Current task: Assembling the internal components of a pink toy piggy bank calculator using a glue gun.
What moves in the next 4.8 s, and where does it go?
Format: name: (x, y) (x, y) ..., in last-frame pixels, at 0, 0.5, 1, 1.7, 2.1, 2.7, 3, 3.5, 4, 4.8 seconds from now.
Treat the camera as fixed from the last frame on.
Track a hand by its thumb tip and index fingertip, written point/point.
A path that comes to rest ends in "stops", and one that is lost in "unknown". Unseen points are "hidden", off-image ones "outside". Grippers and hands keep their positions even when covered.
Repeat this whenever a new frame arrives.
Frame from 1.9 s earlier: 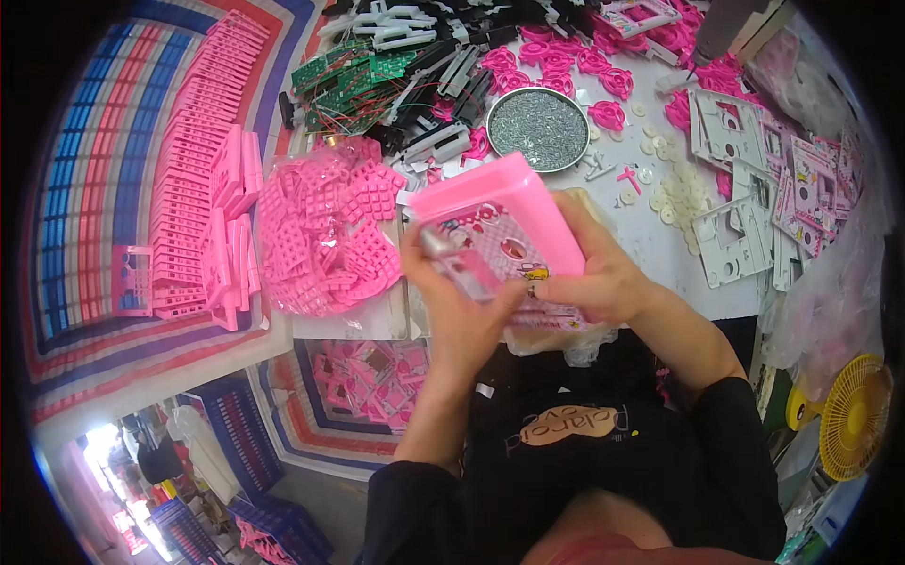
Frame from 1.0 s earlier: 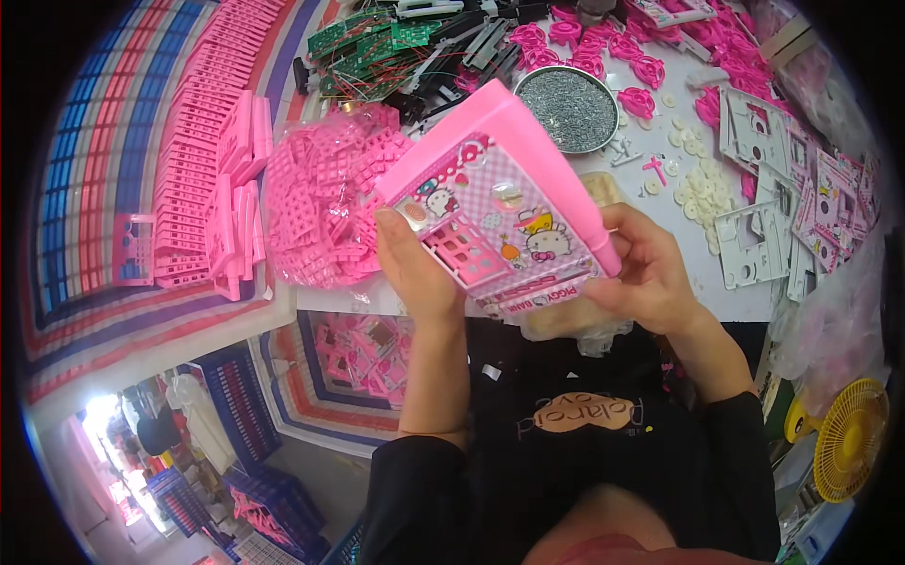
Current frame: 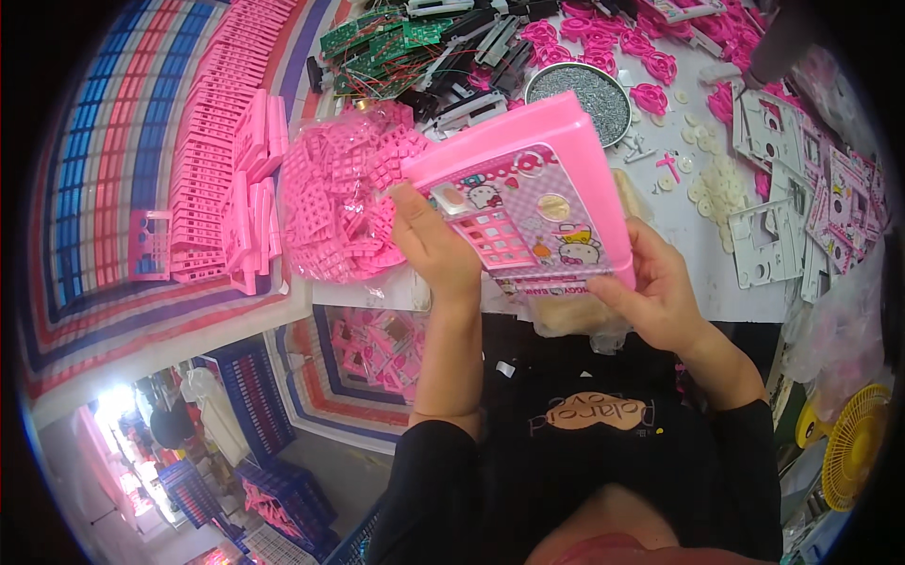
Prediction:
pink toy piggy bank panel: (526, 209) (537, 175) (598, 247) (580, 249) stops
small white plastic disc: hidden hidden hidden hidden hidden (604, 221) hidden hidden hidden (607, 253)
left hand: (386, 186)/(444, 159) (448, 215)/(475, 197) (510, 250)/(546, 233) (564, 290)/(596, 261) (577, 285)/(598, 261) (600, 265)/(596, 246) (580, 292)/(587, 265) (582, 258)/(586, 231) (578, 109)/(568, 102) (590, 246)/(590, 241)
right hand: (593, 284)/(585, 238) (597, 257)/(583, 205) (634, 270)/(620, 206) (664, 203)/(664, 169) (689, 156)/(680, 139) (608, 224)/(610, 209) (613, 250)/(612, 238) (613, 251)/(615, 233) (617, 253)/(621, 242) outside

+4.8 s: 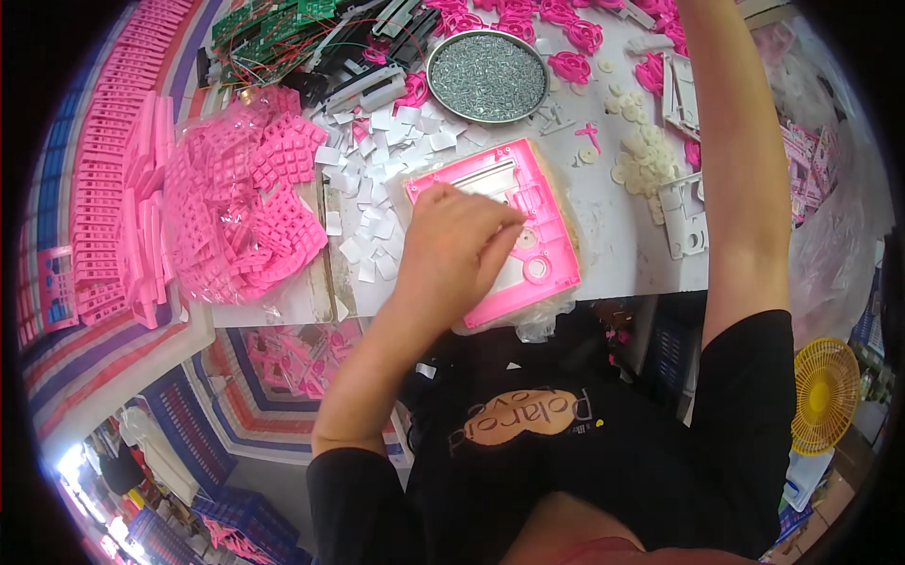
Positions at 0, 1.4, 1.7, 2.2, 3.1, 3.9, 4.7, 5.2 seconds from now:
gray electric screwdriver: hidden (672, 273) (754, 180) (748, 105) hidden hidden hidden hidden
pink keypad button grid: hidden hidden hidden hidden (380, 203) (466, 240) stops
green and brown circuit board with wires: hidden hidden hidden hidden hidden hidden (328, 5) (269, 22)
left hand: (511, 231)/(511, 226) (531, 266)/(525, 248) (462, 221)/(458, 194) (315, 126)/(297, 116) (361, 212)/(355, 186) (421, 266)/(406, 219) (308, 7)/(280, 16) (249, 15)/(251, 24)

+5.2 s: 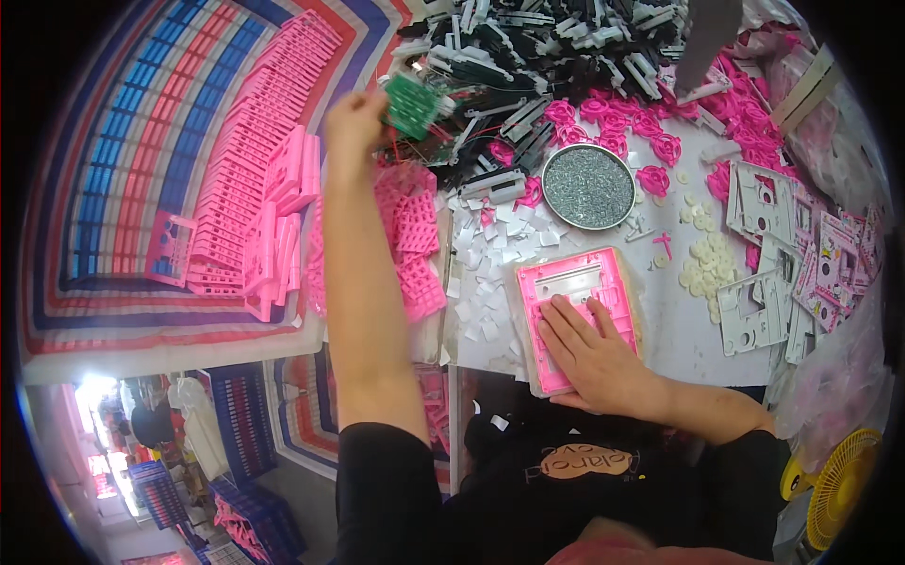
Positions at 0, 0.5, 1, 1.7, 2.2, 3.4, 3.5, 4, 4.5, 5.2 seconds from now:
green and brown circuit board with wires: (412, 106) (408, 122) (525, 280) (508, 297) (510, 336) (560, 320) (560, 321) (558, 316) (561, 312) (554, 317)
left hand: (395, 96)/(396, 103) (379, 115)/(386, 112) (510, 309)/(495, 273) (508, 325)/(530, 292) (507, 357)/(517, 329) (519, 391)/(521, 365) (518, 375)/(516, 360) (547, 369)/(547, 337) (555, 376)/(556, 337) (594, 190)/(588, 180)
right hand: (556, 396)/(546, 321) (558, 380)/(539, 315) (564, 249)/(542, 260) (537, 259)/(517, 286) (748, 333)/(746, 356) (570, 310)/(553, 288) (568, 309)/(553, 291) (570, 294)/(564, 266) (578, 357)/(563, 313) (564, 360)/(547, 318)

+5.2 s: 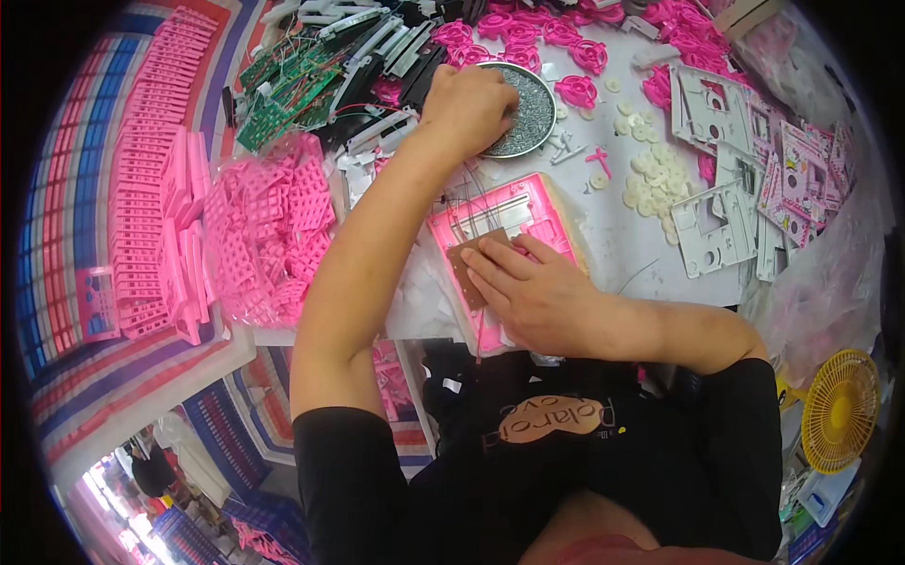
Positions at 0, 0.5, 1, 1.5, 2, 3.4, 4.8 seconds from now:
gray electric screwdriver: (629, 33) (629, 33) (629, 33) (629, 33) (636, 255) (620, 212) (732, 146)
left hand: (512, 113)/(503, 103) (496, 76)/(479, 76) (478, 238)/(474, 242) (495, 284)/(489, 289) (497, 287)/(497, 281) (522, 310)/(509, 273) (502, 79)/(485, 83)
right hand: (507, 313)/(478, 269) (512, 312)/(485, 270) (508, 306)/(494, 278) unknown

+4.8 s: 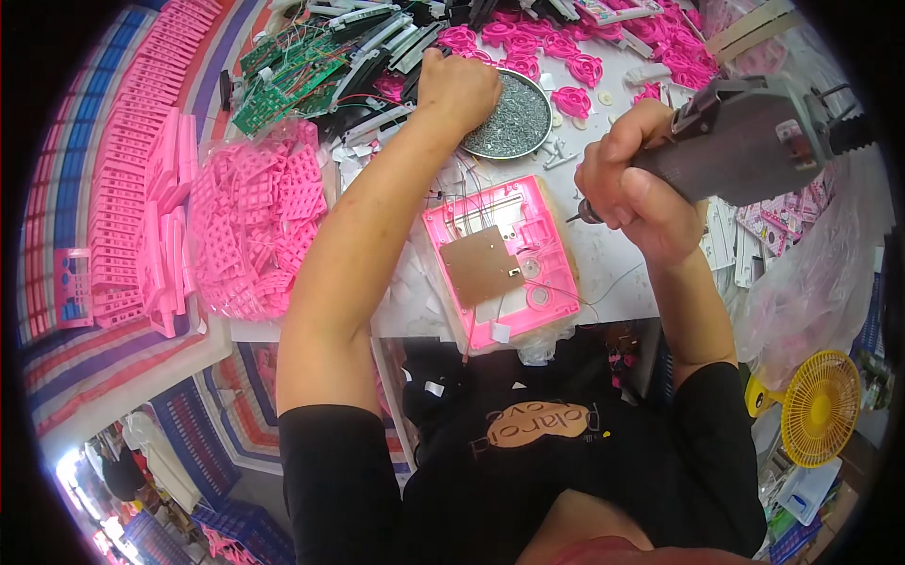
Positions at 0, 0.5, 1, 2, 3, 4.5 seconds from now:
gray electric screwdriver: (721, 148) (744, 244) (720, 253) (673, 261) (633, 300) (585, 189)
left hand: (494, 87)/(478, 90) (513, 268)/(502, 267) (515, 278)/(510, 271) (477, 237)/(468, 237) (469, 337)/(467, 327) (481, 339)/(466, 332)
right hand: (619, 178)/(615, 143) (657, 277)/(636, 214) (595, 280)/(590, 228) (523, 299)/(530, 261) (469, 326)/(483, 306) (410, 265)/(436, 241)

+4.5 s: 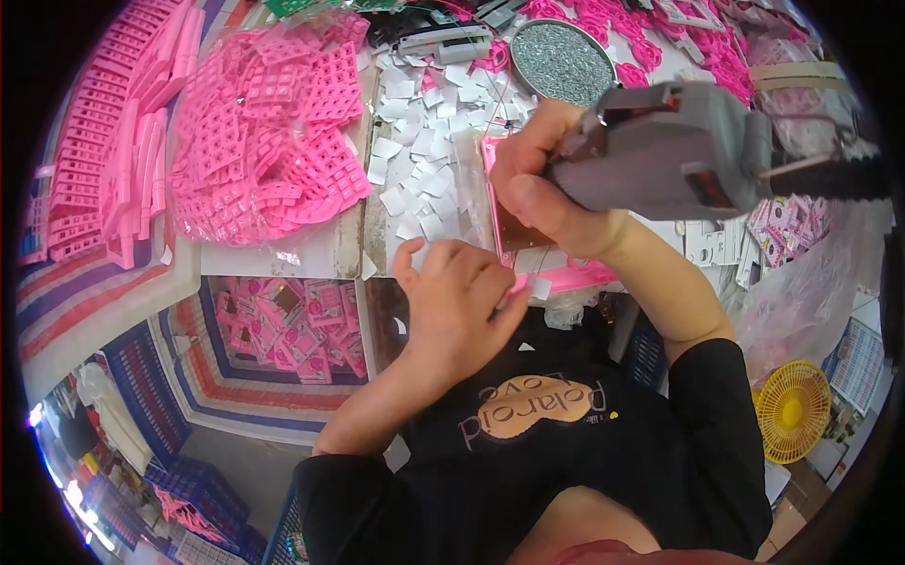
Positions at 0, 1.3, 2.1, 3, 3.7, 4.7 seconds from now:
gray electric screwdriver: (658, 158) hidden (595, 54) stops
left hand: (517, 292)/(507, 282) (516, 267)/(516, 264) (509, 267)/(513, 264) (520, 269)/(518, 261) (514, 271)/(512, 263) (522, 256)/(520, 248)
right hand: (500, 185)/(529, 166) (542, 254)/(536, 246) (540, 253)/(536, 247) (546, 254)/(541, 248) (550, 252)/(545, 247) (554, 271)/(557, 260)

